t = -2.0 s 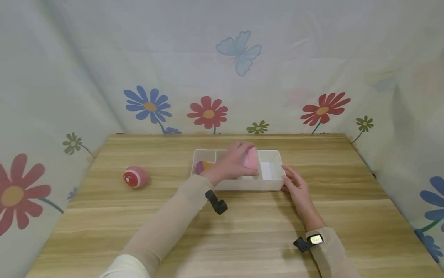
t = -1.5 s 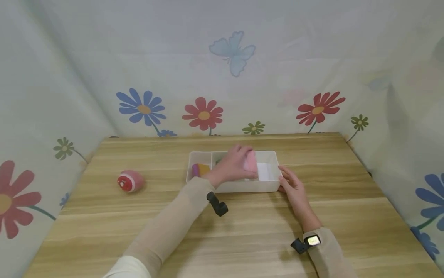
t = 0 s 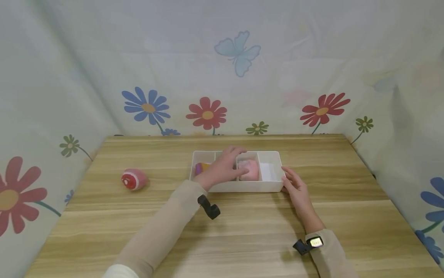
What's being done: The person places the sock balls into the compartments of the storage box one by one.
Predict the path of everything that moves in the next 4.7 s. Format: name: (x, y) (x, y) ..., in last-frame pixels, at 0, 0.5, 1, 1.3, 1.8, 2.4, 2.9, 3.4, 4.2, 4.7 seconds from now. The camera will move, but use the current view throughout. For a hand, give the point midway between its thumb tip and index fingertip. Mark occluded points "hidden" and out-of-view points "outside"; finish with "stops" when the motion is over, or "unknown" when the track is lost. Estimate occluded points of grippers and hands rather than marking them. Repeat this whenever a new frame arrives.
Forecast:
left hand: (243, 160) (235, 160) (225, 160) (218, 160) (208, 160) (191, 160) (176, 162) (165, 162) (154, 165) (150, 168)

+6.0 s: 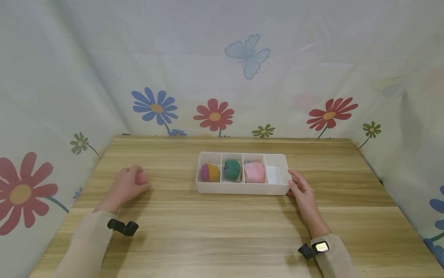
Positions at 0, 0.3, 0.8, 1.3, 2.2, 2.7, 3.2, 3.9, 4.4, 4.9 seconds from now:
pink sock ball with red and white end: (139, 178) (139, 179) (142, 177) (148, 174) (162, 169) (169, 166) (177, 163) (188, 162) (198, 162) (206, 163)
left hand: (144, 176) (144, 179) (147, 174) (153, 172) (167, 166) (174, 164) (181, 161) (192, 160) (202, 161) (209, 161)

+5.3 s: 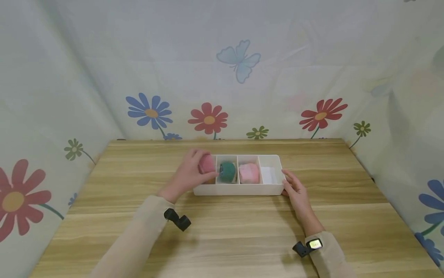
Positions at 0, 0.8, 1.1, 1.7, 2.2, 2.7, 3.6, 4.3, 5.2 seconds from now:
pink sock ball with red and white end: (207, 164) (218, 164) (226, 164) (235, 165) (245, 165) (256, 165) (271, 167) (275, 165) (274, 170)
left hand: (211, 163) (222, 163) (229, 164) (239, 164) (248, 165) (259, 165) (274, 166) stops

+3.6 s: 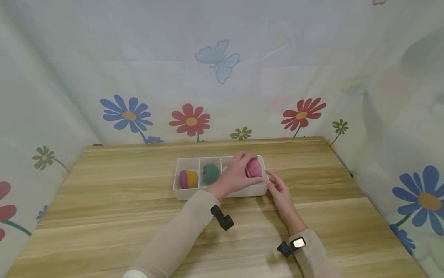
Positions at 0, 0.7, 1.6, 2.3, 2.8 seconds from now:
left hand: (256, 167) (260, 166) (259, 167) (250, 166) (238, 166)

